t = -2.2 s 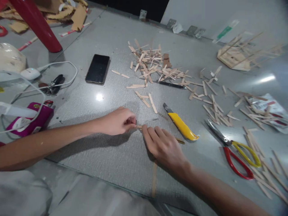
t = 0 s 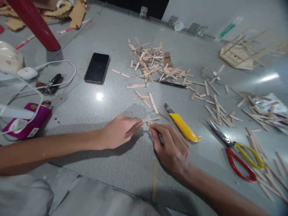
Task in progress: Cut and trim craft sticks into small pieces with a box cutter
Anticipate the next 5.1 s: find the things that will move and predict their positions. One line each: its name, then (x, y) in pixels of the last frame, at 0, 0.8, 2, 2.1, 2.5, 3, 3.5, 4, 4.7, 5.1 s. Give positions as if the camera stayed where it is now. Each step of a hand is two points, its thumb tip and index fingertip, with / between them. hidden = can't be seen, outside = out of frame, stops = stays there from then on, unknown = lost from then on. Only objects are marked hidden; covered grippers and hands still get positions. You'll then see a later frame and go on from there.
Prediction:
wooden craft stick: (148, 121) (148, 119) (153, 118) (154, 118) (153, 117) (153, 118) (151, 120) (152, 121) (147, 127) (149, 129)
thin brown pencil-like tool: (158, 129) (154, 128) (156, 127) (156, 127) (155, 127) (155, 127) (154, 128) (158, 127) (166, 142) (160, 141)
left hand: (141, 124)/(139, 131) (142, 124)/(134, 134) (145, 122)/(144, 132) (146, 122)/(142, 134) (146, 122)/(139, 135) (146, 124)/(138, 135) (145, 125)/(136, 137) (145, 125)/(141, 135) (148, 130)/(145, 131) (148, 128)/(146, 132)
right hand: (153, 130)/(151, 129) (154, 130)/(151, 130) (157, 130)/(157, 124) (157, 130)/(157, 124) (156, 131)/(156, 124) (156, 132)/(156, 125) (154, 133)/(152, 126) (157, 128)/(155, 128) (156, 131)/(153, 127) (154, 134)/(149, 130)

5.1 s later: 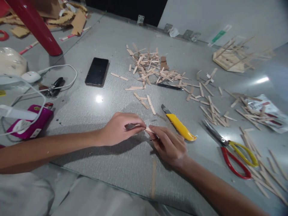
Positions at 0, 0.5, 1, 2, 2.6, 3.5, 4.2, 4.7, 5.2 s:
wooden craft stick: (147, 129) (147, 128) (149, 130) (147, 131) (146, 132) (145, 123) (141, 125) (139, 124) (139, 123)
thin brown pencil-like tool: (157, 140) (158, 140) (158, 140) (158, 140) (157, 142) (157, 131) (153, 130) (159, 134) (159, 134)
left hand: (145, 127)/(144, 131) (143, 123)/(142, 126) (141, 128)/(146, 132) (141, 128)/(141, 132) (139, 130)/(138, 133) (140, 122)/(137, 127) (138, 122)/(132, 128) (138, 121)/(130, 126) (138, 121)/(129, 126)
right hand: (152, 133)/(147, 129) (154, 133)/(150, 130) (153, 132)/(149, 130) (152, 134)/(148, 132) (152, 135)/(147, 133) (151, 129)/(151, 120) (151, 130)/(145, 121) (150, 131)/(143, 125) (152, 132)/(144, 123)

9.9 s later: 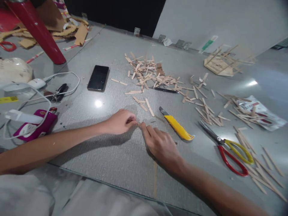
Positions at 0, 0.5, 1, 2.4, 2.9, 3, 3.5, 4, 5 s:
wooden craft stick: (139, 124) (140, 124) (140, 124) (196, 129) (185, 127) (180, 126) (167, 126) stops
thin brown pencil-like tool: (158, 134) (158, 134) (158, 135) (217, 141) (204, 132) (200, 131) (186, 135) (186, 137) (186, 139)
yellow box cutter: (176, 126) (176, 126) (176, 126) (176, 126) (176, 126) (176, 126) (178, 123) (179, 119) (179, 119)
left hand: (137, 122)/(130, 128) (138, 122)/(130, 129) (138, 122)/(130, 130) (194, 128)/(189, 135) (186, 127)/(178, 133) (179, 126)/(172, 130) (166, 124)/(161, 129) (166, 124)/(161, 128) (166, 124)/(162, 126)
right hand: (150, 132)/(142, 124) (150, 133)/(142, 124) (150, 133)/(143, 125) (210, 125)/(199, 134) (189, 127)/(189, 128) (190, 127)/(186, 126) (181, 134)/(173, 126) (180, 133)/(170, 126) (178, 134)/(168, 127)

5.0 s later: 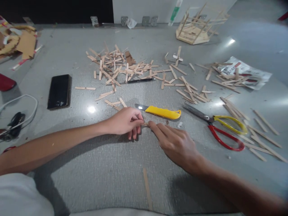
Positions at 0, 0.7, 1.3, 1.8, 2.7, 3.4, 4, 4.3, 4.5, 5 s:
wooden craft stick: (146, 124) (145, 125) (146, 125) (145, 124) (157, 120) (160, 125) (148, 125) (147, 124) stops
thin brown pencil-like tool: (170, 133) (170, 133) (171, 133) (170, 134) (179, 126) (184, 135) (172, 133) (171, 133) stops
left hand: (146, 122)/(142, 126) (146, 122)/(142, 127) (145, 121)/(142, 126) (145, 121)/(142, 126) (153, 120)/(151, 123) (156, 123)/(154, 133) (145, 122)/(137, 132) (144, 122)/(137, 133) stops
right hand: (161, 130)/(150, 124) (159, 130)/(149, 126) (159, 130)/(151, 126) (158, 129)/(152, 124) (167, 122)/(164, 119) (172, 128)/(163, 121) (162, 129)/(152, 124) (162, 129)/(149, 124) (161, 130)/(150, 124) (158, 130)/(149, 126)

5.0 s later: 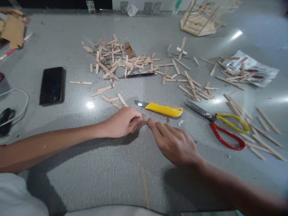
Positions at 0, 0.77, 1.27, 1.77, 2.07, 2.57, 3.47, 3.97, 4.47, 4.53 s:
wooden craft stick: (145, 122) (150, 123) (151, 116) (149, 116) (148, 118) (145, 123) (144, 122) (147, 122) (145, 125) (145, 127)
thin brown pencil-like tool: (171, 133) (182, 111) (189, 98) stops
yellow box cutter: (160, 109) (175, 100) (221, 110) (220, 109) (219, 108) (190, 144) (184, 144) (178, 152) (180, 157) (181, 159)
left hand: (144, 121)/(134, 132) (145, 119)/(138, 129) (145, 115)/(140, 125) (143, 115)/(139, 126) (143, 117)/(137, 128) (144, 119)/(133, 130) (143, 119)/(131, 129) (141, 119)/(130, 129) (141, 121)/(130, 129) (142, 122)/(130, 129)
right hand: (158, 128)/(148, 123) (180, 104)/(175, 99) (200, 100)/(213, 89) unknown

